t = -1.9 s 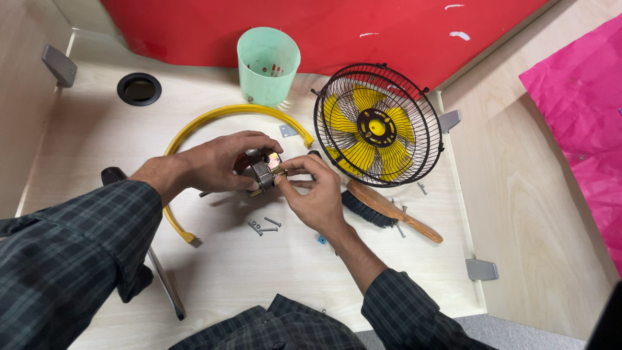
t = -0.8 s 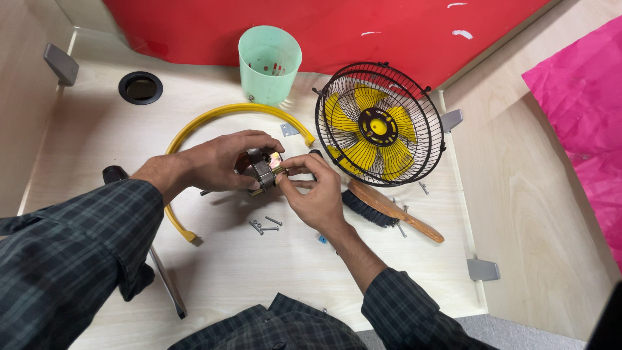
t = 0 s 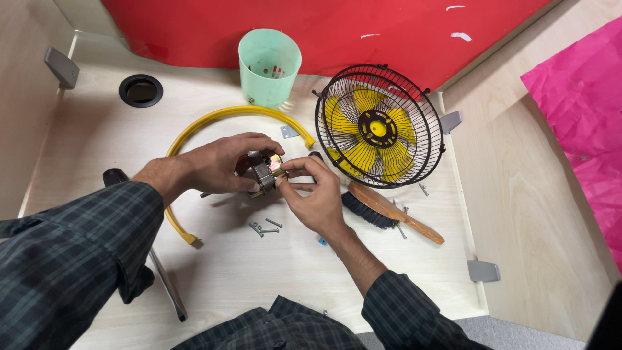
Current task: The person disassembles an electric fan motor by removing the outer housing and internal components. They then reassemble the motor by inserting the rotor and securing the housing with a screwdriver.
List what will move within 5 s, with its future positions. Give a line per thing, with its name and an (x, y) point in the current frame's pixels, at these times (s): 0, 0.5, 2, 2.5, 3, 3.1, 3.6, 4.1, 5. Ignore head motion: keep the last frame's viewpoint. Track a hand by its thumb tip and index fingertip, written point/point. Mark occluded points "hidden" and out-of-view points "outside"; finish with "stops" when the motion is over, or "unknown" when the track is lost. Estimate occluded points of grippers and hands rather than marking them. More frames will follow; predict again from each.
right hand: (278, 180)/(280, 169) (278, 180)/(280, 169) (279, 174)/(281, 169) (280, 173)/(281, 169) (279, 176)/(281, 168) (279, 177)/(282, 168) (283, 179)/(285, 178) (278, 180)/(277, 185) (278, 181)/(281, 189)

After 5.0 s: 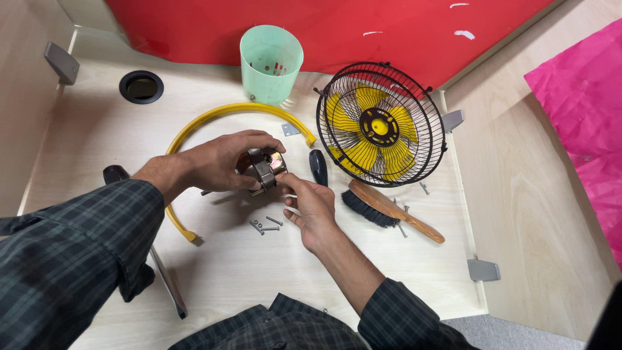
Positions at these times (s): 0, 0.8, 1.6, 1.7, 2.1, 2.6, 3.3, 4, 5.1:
left hand: (254, 190)/(285, 153) (256, 185)/(279, 148) (267, 175)/(281, 148) (260, 181)/(284, 149) (269, 183)/(284, 168) (264, 184)/(279, 164) (265, 187)/(280, 165) stops
right hand: (278, 178)/(281, 187) (273, 185)/(292, 157) (268, 189)/(279, 178) (269, 188)/(279, 178) (270, 189)/(277, 178) (271, 187)/(279, 177) (295, 175)/(284, 177) (300, 167)/(293, 171) (291, 171)/(286, 173)

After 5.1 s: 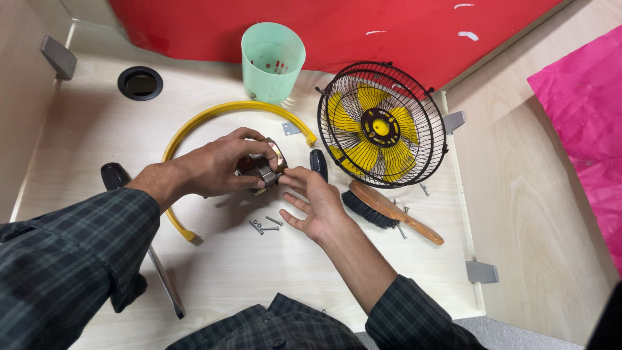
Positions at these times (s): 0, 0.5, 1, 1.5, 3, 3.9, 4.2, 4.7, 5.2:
left hand: (264, 189)/(277, 167) (265, 190)/(277, 166) (262, 188)/(275, 167) (261, 190)/(277, 166) (265, 190)/(278, 167) (261, 191)/(277, 167) (264, 191)/(275, 169) (264, 192)/(274, 171) (260, 191)/(279, 150)
right hand: (291, 171)/(286, 173) (286, 176)/(285, 176) (284, 170)/(281, 180) (279, 174)/(279, 180) (283, 176)/(282, 185) (287, 175)/(285, 172) (282, 184)/(276, 176) (283, 184)/(277, 175) (305, 175)/(310, 169)

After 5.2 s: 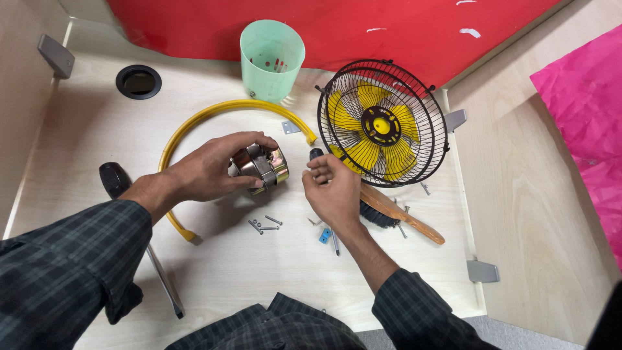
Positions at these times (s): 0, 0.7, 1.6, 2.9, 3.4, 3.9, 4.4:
black-handled Phillips screwdriver: (324, 192) (319, 186) (223, 174) (176, 171) stops
left hand: (258, 190)/(278, 149) (264, 176)/(260, 130) (193, 142)/(190, 143) (135, 152)/(144, 163) stops
right hand: (304, 174)/(309, 168) (311, 188)/(320, 185) (301, 188)/(284, 136) (257, 198)/(252, 143) stops

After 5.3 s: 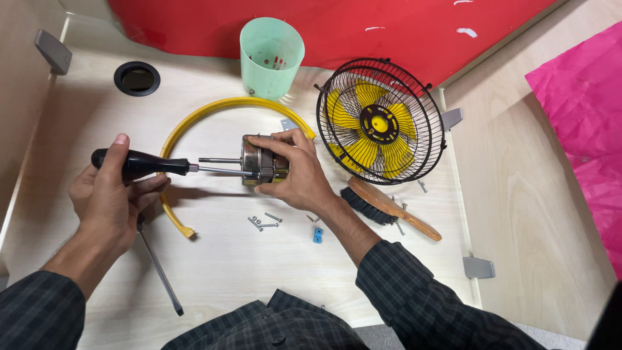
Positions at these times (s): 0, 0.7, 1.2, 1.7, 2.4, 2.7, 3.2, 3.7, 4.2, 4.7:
left hand: (124, 142)/(131, 159) (102, 148)/(122, 130) (98, 151)/(125, 140) (99, 143)/(126, 138) (96, 151)/(126, 145) (105, 155)/(123, 149) (112, 152)/(124, 150) (110, 147)/(127, 147) (118, 153)/(130, 167) (94, 153)/(123, 141)
right hand: (256, 195)/(249, 142) (255, 195)/(249, 141) (255, 195)/(249, 140) (257, 196)/(250, 142) (267, 182)/(271, 165) (266, 183)/(265, 169) (274, 179)/(273, 167) stops

